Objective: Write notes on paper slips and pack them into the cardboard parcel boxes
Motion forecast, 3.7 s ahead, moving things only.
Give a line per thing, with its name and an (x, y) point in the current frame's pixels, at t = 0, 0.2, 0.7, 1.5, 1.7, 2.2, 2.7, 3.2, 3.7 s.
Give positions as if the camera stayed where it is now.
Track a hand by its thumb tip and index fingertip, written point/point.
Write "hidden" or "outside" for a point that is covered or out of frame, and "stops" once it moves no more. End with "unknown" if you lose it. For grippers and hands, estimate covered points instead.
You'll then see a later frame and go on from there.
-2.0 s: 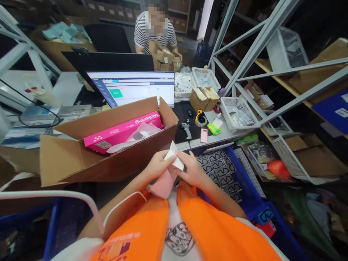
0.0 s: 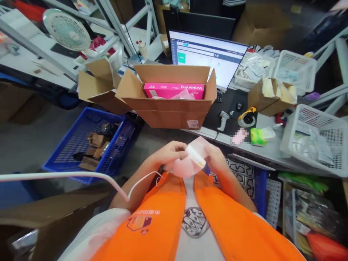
white paper slip strip: (190, 159) (200, 152) (209, 161) (206, 158) (213, 151) (228, 150) (223, 150) (228, 142) (241, 136)
left hand: (189, 156)/(187, 157) (181, 153)/(175, 154) (201, 157)/(195, 153) (200, 148)/(195, 152) (197, 145)/(195, 142) (225, 145)/(222, 151) (223, 140)/(219, 146) (223, 132)/(220, 138) (236, 131)/(234, 132)
right hand: (204, 145)/(196, 144) (228, 138)/(225, 135) unknown

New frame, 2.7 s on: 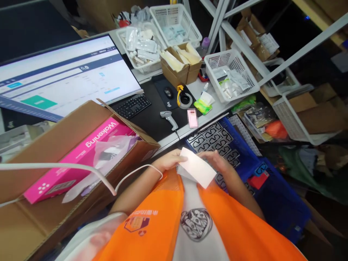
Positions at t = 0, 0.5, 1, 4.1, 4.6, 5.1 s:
white paper slip strip: (197, 167) (193, 151) (196, 133) hidden hidden (127, 154)
black marker pen: hidden hidden hidden hidden (205, 65) (195, 85)
left hand: (188, 160)/(190, 162) (180, 146)/(184, 148) (188, 132)/(188, 130) unknown
right hand: (216, 149)/(196, 157) (212, 151)/(213, 154) (202, 127)/(203, 121) unknown

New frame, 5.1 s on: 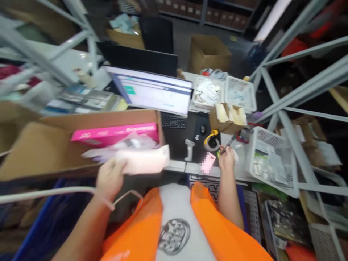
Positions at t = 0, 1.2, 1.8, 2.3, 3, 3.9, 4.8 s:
white paper slip strip: (144, 160) (110, 136) (61, 137) (56, 177) (124, 227) (161, 254) (158, 254)
black marker pen: (228, 144) (113, 150) (97, 169) (80, 181) (160, 250) outside outside
black pen cap: hidden (99, 145) (21, 148) (24, 177) (91, 224) (144, 259) (140, 260)
left hand: (129, 159)/(135, 159) (84, 146)/(119, 131) (34, 144)/(51, 130) (38, 177)/(60, 167) (109, 228)/(118, 219) (158, 256)/(161, 215) (154, 258)/(157, 216)
right hand: (227, 143)/(224, 145) (104, 152)/(114, 152) (95, 150)/(98, 141) (58, 174)/(92, 159) (144, 228)/(160, 215) (168, 257)/(168, 259) (170, 251)/(170, 259)

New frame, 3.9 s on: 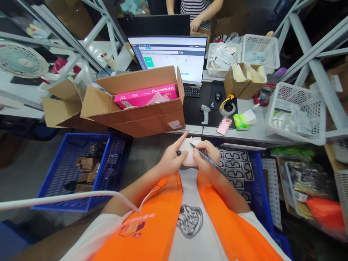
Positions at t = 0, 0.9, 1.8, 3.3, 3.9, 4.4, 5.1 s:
black marker pen: (209, 159) (208, 156) (219, 154) (220, 153) (225, 163) (212, 170) (208, 166)
left hand: (188, 151)/(187, 131) (185, 151)/(185, 133) (185, 152)/(184, 134) (186, 152)/(185, 135) (184, 152)/(182, 134) (187, 157)/(180, 134) (184, 159)/(179, 135)
right hand: (195, 150)/(196, 151) (196, 149)/(197, 152) (208, 149)/(209, 151) (209, 147)/(210, 150) (215, 157)/(214, 155) (199, 161)/(199, 160) (194, 157)/(194, 158)

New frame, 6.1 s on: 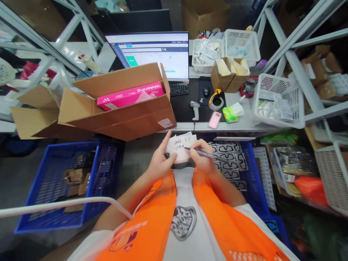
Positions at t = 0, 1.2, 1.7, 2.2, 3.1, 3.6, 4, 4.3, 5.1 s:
black marker pen: (203, 154) (210, 151) (210, 149) (206, 161) (200, 159) stops
right hand: (190, 149)/(192, 151) (197, 148)/(199, 149) (199, 144)/(200, 146) (193, 154)/(195, 155) (186, 153)/(187, 155) (188, 154)/(189, 155) stops

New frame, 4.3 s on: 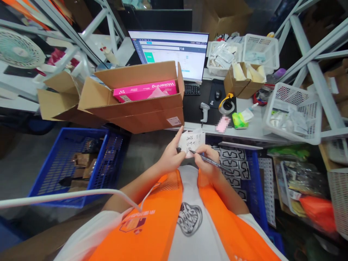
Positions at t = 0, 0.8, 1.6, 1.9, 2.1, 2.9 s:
black marker pen: (208, 159) (208, 160) (212, 156) (213, 157) (214, 156) (212, 159)
right hand: (197, 154)/(198, 157) (196, 154)/(197, 157) (201, 151)/(202, 154) (202, 151)/(203, 154) (203, 151)/(204, 153) (201, 154)/(202, 157)

